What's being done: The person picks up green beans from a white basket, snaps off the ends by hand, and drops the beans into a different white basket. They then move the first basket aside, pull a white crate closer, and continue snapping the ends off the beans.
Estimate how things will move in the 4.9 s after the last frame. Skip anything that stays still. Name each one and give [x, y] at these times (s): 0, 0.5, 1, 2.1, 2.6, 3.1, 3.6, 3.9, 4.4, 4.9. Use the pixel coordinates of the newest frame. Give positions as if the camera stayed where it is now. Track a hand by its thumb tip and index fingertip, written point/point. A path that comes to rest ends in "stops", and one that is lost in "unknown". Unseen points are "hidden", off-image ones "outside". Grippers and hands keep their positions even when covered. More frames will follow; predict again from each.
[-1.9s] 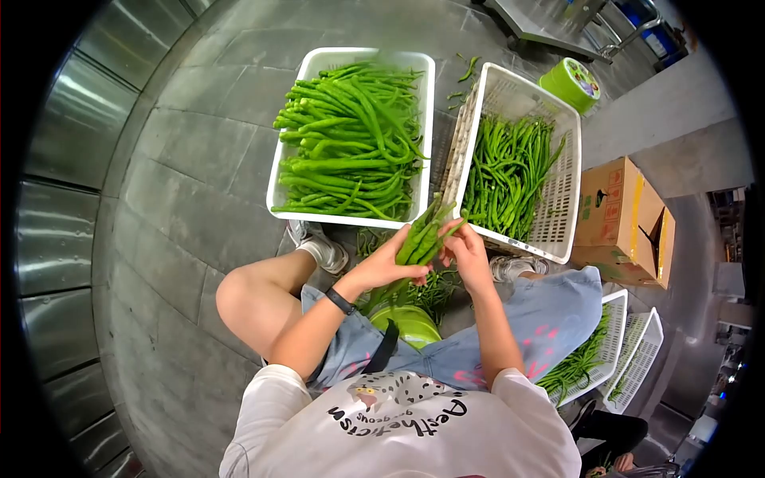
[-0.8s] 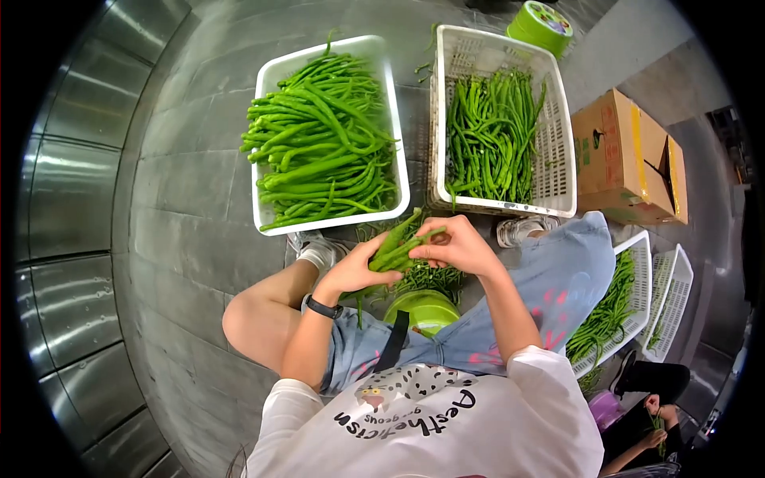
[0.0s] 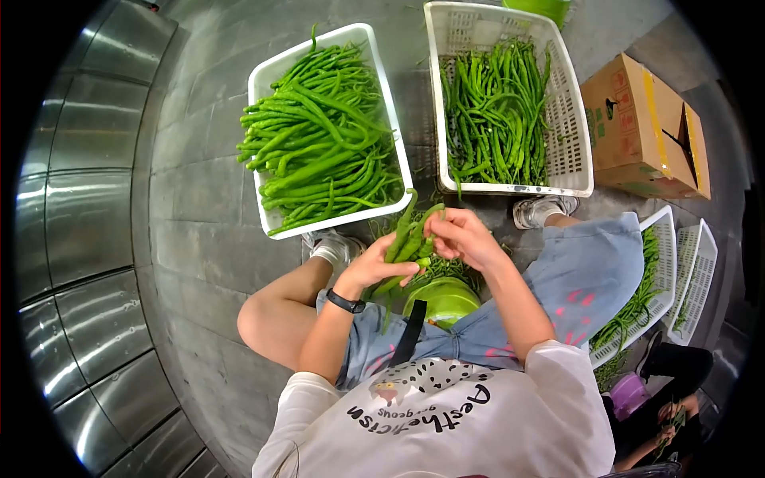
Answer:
bunch of long green peppers: [406, 245] [400, 250] [393, 255] [389, 246] [337, 238] [352, 228] [344, 235] [351, 244] [359, 251] [351, 254]
left hand: [416, 268]/[424, 238] [411, 271]/[421, 238] [406, 275]/[417, 243] [408, 261]/[412, 236] [336, 207]/[342, 202] [368, 214]/[358, 195] [364, 231]/[357, 196] [374, 243]/[368, 214] [381, 257]/[372, 220] [373, 253]/[365, 222]
right hand: [431, 225]/[426, 234] [422, 232]/[421, 238] [417, 235]/[414, 246] [426, 207]/[421, 220] [414, 261]/[429, 257] [376, 210]/[381, 201] [358, 188]/[367, 188] [381, 216]/[385, 214] [394, 224]/[394, 228] [423, 227]/[430, 245]

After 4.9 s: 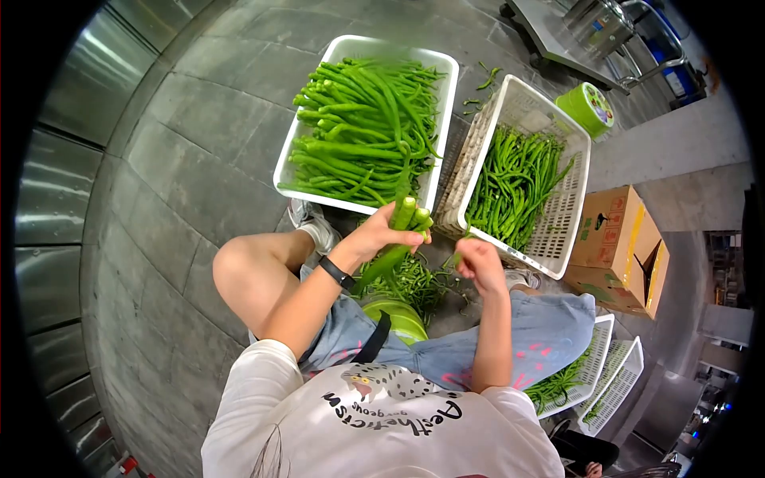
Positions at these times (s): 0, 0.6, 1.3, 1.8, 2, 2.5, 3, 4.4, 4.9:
bunch of long green peppers: [397, 237] [419, 245] [363, 207] [350, 206] [352, 211] [343, 212] [345, 212] hidden hidden
left hand: [421, 244]/[421, 216] [432, 268]/[439, 233] [344, 157]/[354, 148] [315, 157]/[336, 138] [315, 159]/[338, 141] [307, 168]/[329, 147] [309, 162]/[332, 146] [357, 69]/[368, 46] [383, 78]/[393, 58]
right hand: [457, 243]/[453, 259] [449, 204]/[444, 223] [464, 243]/[469, 258] [434, 252]/[451, 219] [414, 251]/[415, 235] [399, 272]/[414, 270] [412, 254]/[403, 253] [480, 211]/[475, 200] [486, 204]/[486, 195]

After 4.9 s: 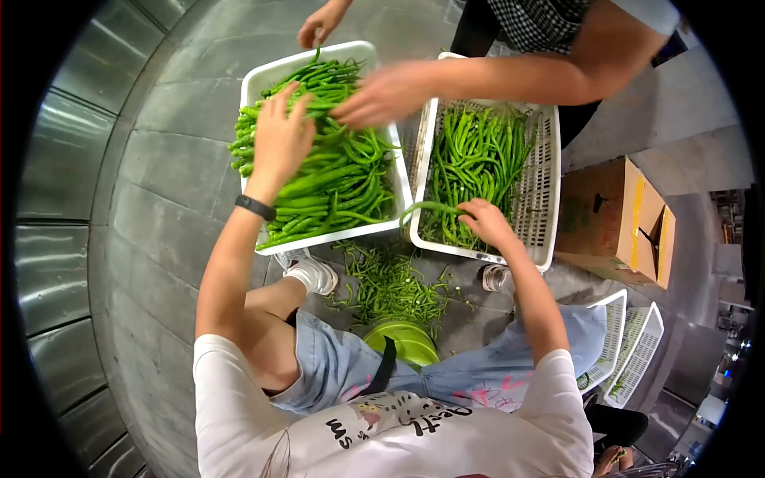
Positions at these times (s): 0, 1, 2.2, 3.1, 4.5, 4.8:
long green pepper: [433, 207] [437, 308] [352, 281] [351, 242] [374, 290] [376, 282]
bunch of long green peppers: hidden hidden hidden [462, 208] [417, 313] [417, 316]
left hand: [307, 119]/[310, 93] [446, 336]/[462, 322] [343, 235]/[360, 240] [342, 203]/[363, 217] [405, 306]/[408, 293] [400, 302]/[396, 290]
right hand: [463, 219]/[462, 208] [457, 334]/[461, 314] [424, 338]/[426, 325] [456, 233]/[446, 230] [413, 277]/[417, 271] [413, 294]/[415, 274]

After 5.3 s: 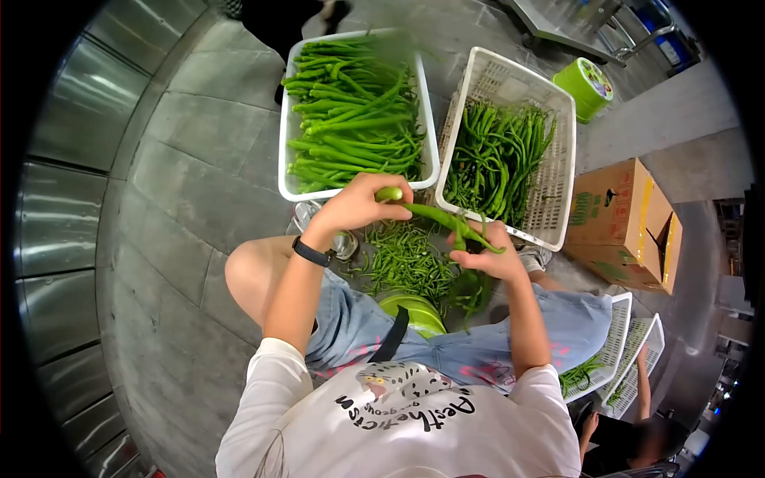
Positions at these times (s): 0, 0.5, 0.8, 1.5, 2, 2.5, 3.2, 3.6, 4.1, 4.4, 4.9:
long green pepper: [377, 198] [399, 205] [423, 225] [372, 131] [370, 107] hidden hidden hidden hidden hidden hidden
bunch of long green peppers: [469, 253] [487, 255] [472, 255] [502, 258] [517, 257] [513, 261] [546, 263] [535, 264] [504, 270] [488, 256] [429, 223]
long green pepper: hidden hidden hidden hidden hidden hidden [438, 239] [391, 151] hidden hidden hidden
left hand: [410, 217]/[408, 203] [429, 218]/[441, 196] [452, 228]/[458, 212] [332, 77]/[348, 82] [312, 103]/[320, 104] [369, 146]/[373, 133] [422, 240]/[424, 236] [374, 146]/[382, 146] [478, 271]/[484, 228] [474, 281]/[481, 234] [444, 228]/[456, 211]
right hand: [452, 258]/[456, 243] [486, 216]/[479, 202] [473, 215]/[468, 213] [550, 219]/[537, 213] [574, 224]/[561, 215] [572, 226]/[558, 216] [607, 236]/[599, 223] [596, 234]/[584, 221] [547, 233]/[533, 220] [525, 228]/[523, 213] [477, 253]/[475, 241]

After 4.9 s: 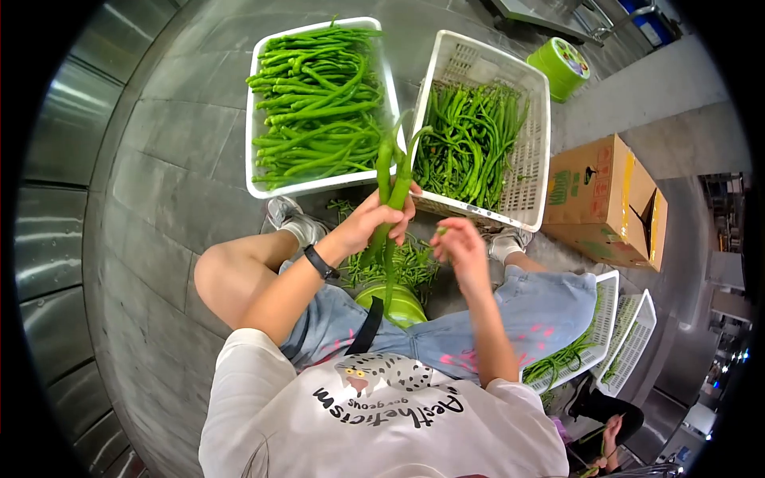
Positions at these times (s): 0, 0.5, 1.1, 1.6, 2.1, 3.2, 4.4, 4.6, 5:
bunch of long green peppers: [387, 209] [403, 223] [391, 222] [405, 218] [394, 221] [392, 240] [368, 213] [386, 217] [400, 221]
left hand: [402, 214]/[416, 195] [424, 228]/[426, 215] [414, 218]/[416, 210] [422, 230]/[426, 209] [419, 221]/[427, 219] [406, 255]/[415, 243] [371, 176]/[378, 184] [378, 180]/[390, 187] [399, 201]/[409, 190]
right hand: [445, 237]/[442, 225] [445, 215]/[444, 217] [431, 238]/[432, 246] [451, 209]/[451, 204] [468, 212]/[460, 217] [433, 210]/[424, 217] [382, 216]/[390, 217] [426, 196]/[425, 200] [406, 198]/[405, 192]

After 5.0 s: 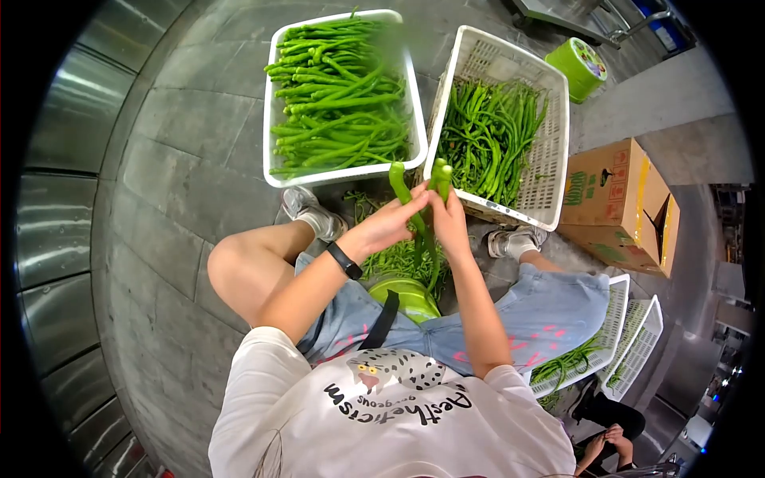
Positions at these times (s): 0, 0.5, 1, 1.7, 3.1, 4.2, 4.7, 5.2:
bunch of long green peppers: [423, 215] [465, 193] [401, 185] [328, 85] hidden hidden hidden hidden
long green pepper: hidden hidden hidden hidden hidden [429, 200] [431, 217] [328, 122]
left hand: [424, 194]/[432, 184] [387, 155]/[391, 146] [416, 169]/[418, 165] [299, 69]/[304, 67] [251, 85]/[259, 83] [430, 212]/[432, 191] [446, 218]/[447, 217] [293, 99]/[304, 93]
right hand: [429, 192]/[428, 186] [468, 174]/[465, 169] [412, 206]/[438, 159] [474, 167]/[471, 160] [409, 84]/[411, 87] [452, 192]/[451, 189] [470, 196]/[462, 211] [457, 224]/[465, 224]

